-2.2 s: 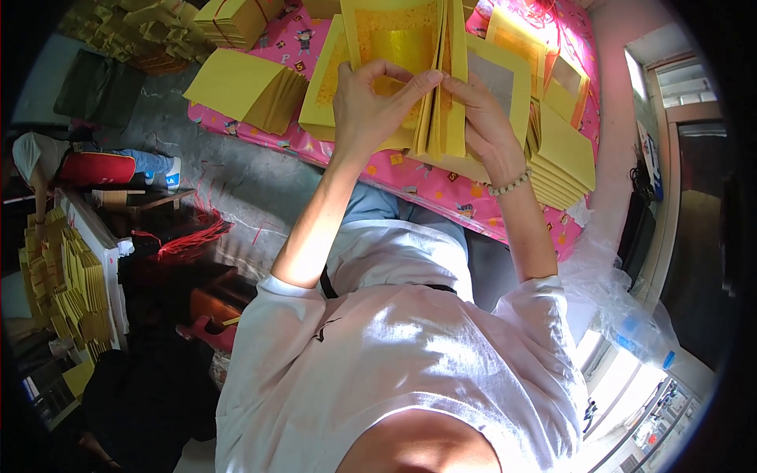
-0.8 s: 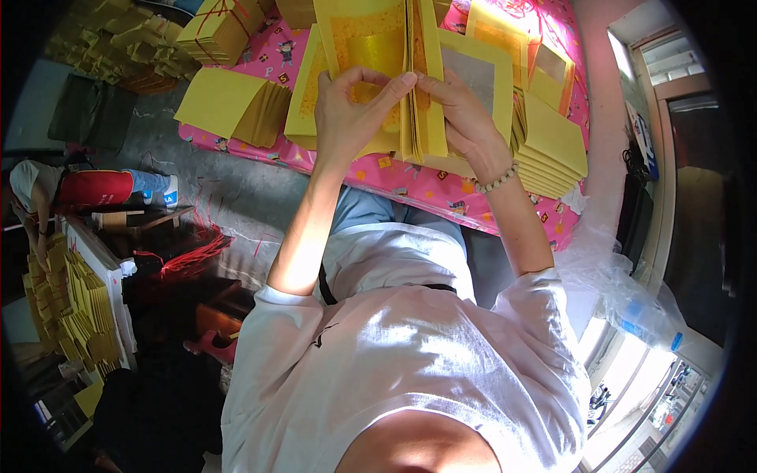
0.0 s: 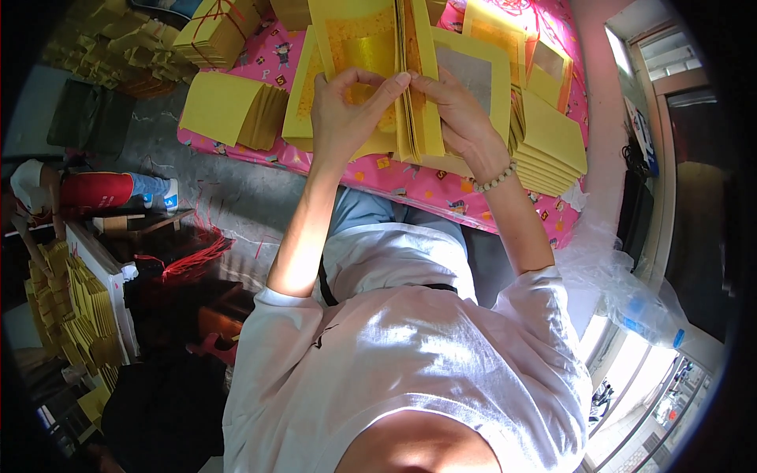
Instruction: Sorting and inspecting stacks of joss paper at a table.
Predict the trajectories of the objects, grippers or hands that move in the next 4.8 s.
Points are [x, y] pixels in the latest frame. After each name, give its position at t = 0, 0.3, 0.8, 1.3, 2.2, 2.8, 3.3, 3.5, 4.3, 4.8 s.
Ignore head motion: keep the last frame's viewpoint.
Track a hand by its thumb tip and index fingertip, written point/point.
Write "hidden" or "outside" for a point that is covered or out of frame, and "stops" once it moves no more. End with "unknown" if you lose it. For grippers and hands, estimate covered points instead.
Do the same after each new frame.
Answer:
bunch of gold-foil joss paper sheets: [383, 65] [382, 64] [382, 63] [380, 70] [368, 67] [390, 76] [389, 84] [396, 80] [467, 49] [479, 80]
left hand: [405, 85]/[376, 87] [404, 83]/[377, 88] [402, 81]/[376, 84] [378, 72]/[367, 77] [385, 72]/[376, 79] [361, 72]/[369, 82] [351, 82]/[338, 57] [343, 80]/[329, 62] [289, 68]/[298, 50] [297, 74]/[306, 64]

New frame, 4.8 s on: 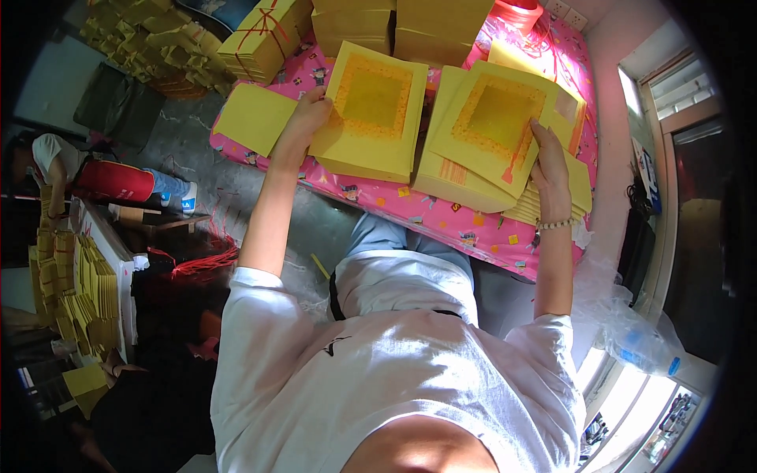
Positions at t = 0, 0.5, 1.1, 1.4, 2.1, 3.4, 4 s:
bunch of gold-foil joss paper sheets: [497, 121] [494, 121] [493, 121] [492, 120] [493, 93] [492, 138] [488, 116]
left hand: [330, 99]/[339, 90] [330, 96]/[338, 92] [331, 94]/[332, 88] [344, 94]/[331, 75] [440, 112]/[450, 79] [476, 140]/[477, 102] [474, 122]/[452, 85]
right hand: [535, 118]/[526, 111] [528, 119]/[522, 109] [528, 119]/[521, 110] [530, 115]/[521, 105] [561, 87]/[538, 77] [488, 118]/[476, 108] [486, 140]/[504, 105]

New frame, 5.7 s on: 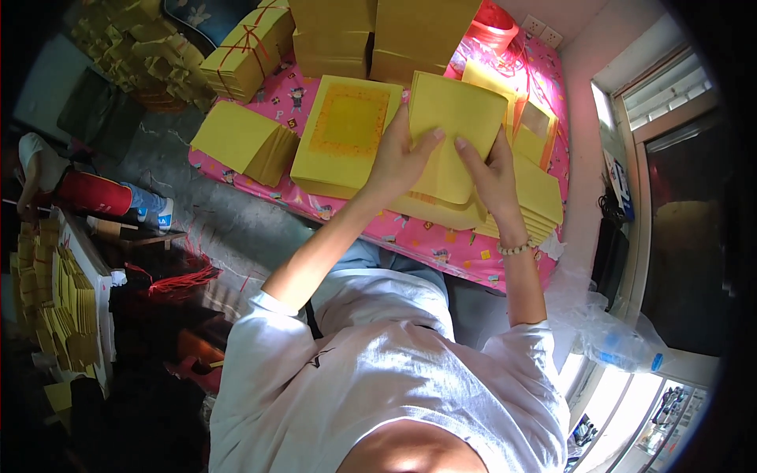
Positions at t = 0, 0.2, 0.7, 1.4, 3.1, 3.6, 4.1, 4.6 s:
bunch of gold-foil joss paper sheets: [453, 132] [453, 136] [440, 150] [431, 148] [402, 186] [381, 166] [370, 152] [339, 148]
left hand: [444, 130]/[438, 107] [436, 137]/[429, 111] [428, 145]/[422, 121] [422, 125]/[425, 116] [387, 171]/[387, 144] [369, 148]/[374, 133] [357, 132]/[359, 119] [323, 138]/[316, 120]
right hand: [460, 140]/[468, 115] [457, 147]/[467, 117] [449, 158]/[456, 129] [445, 129]/[438, 121] [444, 148]/[438, 149] [400, 167]/[396, 168] [389, 163]/[387, 172] [378, 187]/[379, 191]

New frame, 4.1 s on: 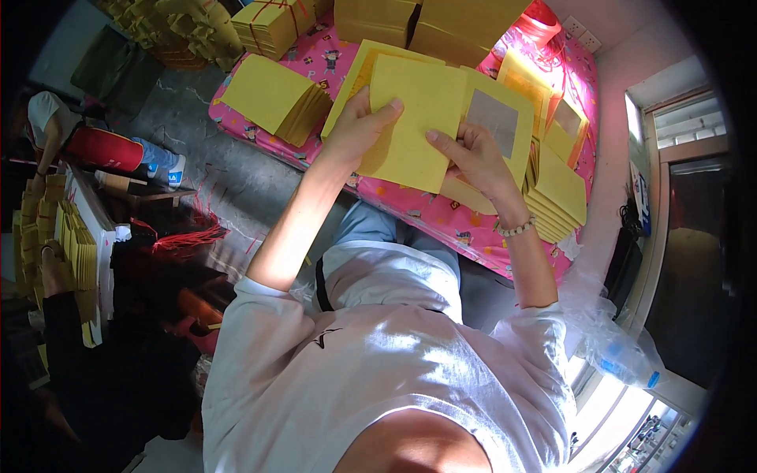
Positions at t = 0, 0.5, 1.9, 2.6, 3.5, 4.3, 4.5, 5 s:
bunch of gold-foil joss paper sheets: [412, 122] [380, 113] [261, 84] [271, 96] [277, 97] hidden hidden hidden
stack of folded yellow joss paper: [276, 99] [276, 99] [276, 99] [276, 99] [285, 100] [273, 112] [265, 123] [255, 122]
left hand: [401, 99]/[403, 87] [367, 100]/[360, 81] [246, 87]/[246, 88] [257, 98]/[254, 98] [262, 100]/[257, 98] [252, 125]/[254, 125] [244, 134]/[255, 130] [226, 138]/[248, 128]
right hand: [431, 136]/[426, 145] [416, 158]/[415, 163] [277, 65]/[290, 60] [286, 83]/[300, 74] [295, 82]/[311, 77] [276, 99]/[288, 113] [264, 113]/[278, 120] [259, 100]/[274, 116]

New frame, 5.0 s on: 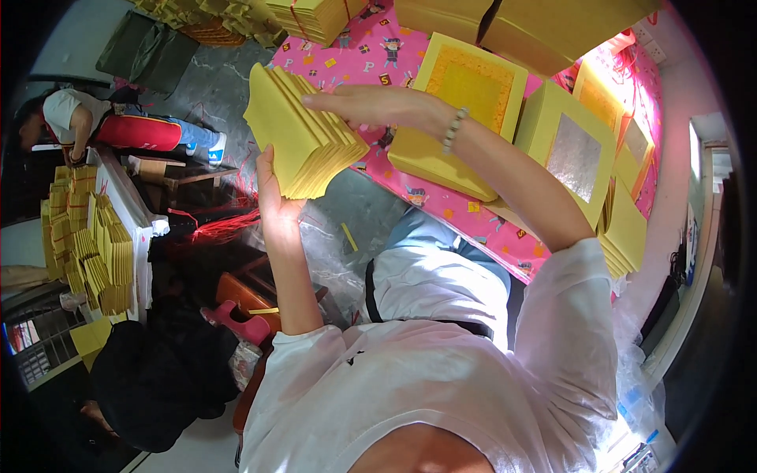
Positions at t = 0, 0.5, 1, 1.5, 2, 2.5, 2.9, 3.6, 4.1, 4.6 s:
stack of folded yellow joss paper: [303, 132] [332, 130] [368, 132] [387, 127] [489, 106] [587, 160] [589, 160] [576, 162] [584, 161] [588, 159]
left hand: [269, 144]/[294, 131] [287, 141]/[319, 119] [322, 139]/[360, 117] [333, 134]/[373, 113] [433, 97]/[456, 87] [580, 143]/[565, 142] [576, 146]/[556, 146] [560, 151]/[547, 92] [564, 143]/[552, 85] [524, 131]/[512, 86]
right hand: [306, 108]/[324, 122] [395, 135]/[393, 133] [429, 143]/[435, 145] [437, 147]/[452, 148] [568, 121]/[519, 123] [638, 168]/[603, 167] [628, 144]/[617, 114] [608, 149]/[617, 116] [626, 141]/[636, 106] [655, 175]/[664, 129]

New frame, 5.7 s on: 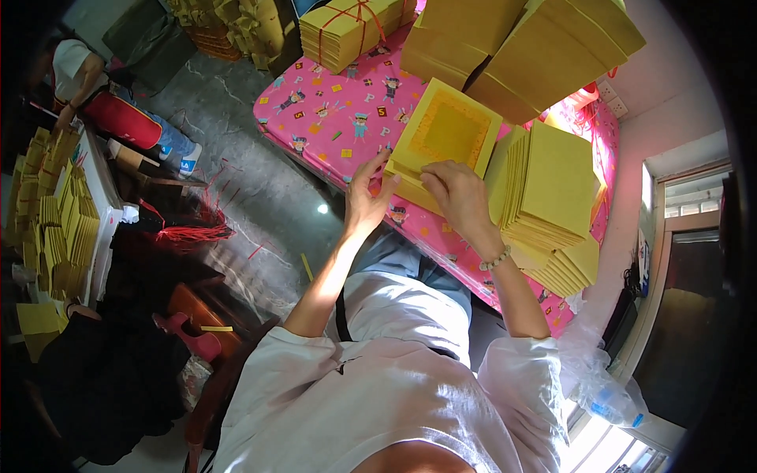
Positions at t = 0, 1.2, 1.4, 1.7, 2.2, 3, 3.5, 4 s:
left hand: [395, 176]/[387, 152] [395, 158]/[393, 152] [400, 163]/[394, 151] [425, 178]/[426, 158] [417, 159]/[416, 151] [444, 137]/[445, 136] [440, 137]/[443, 139] [430, 129]/[434, 129]
right hand: [428, 180]/[431, 174] [438, 195]/[442, 171] [452, 187]/[450, 172] [447, 184]/[446, 167] [463, 170]/[464, 165] [428, 170]/[462, 145] [472, 157]/[465, 149] [471, 170]/[488, 151]

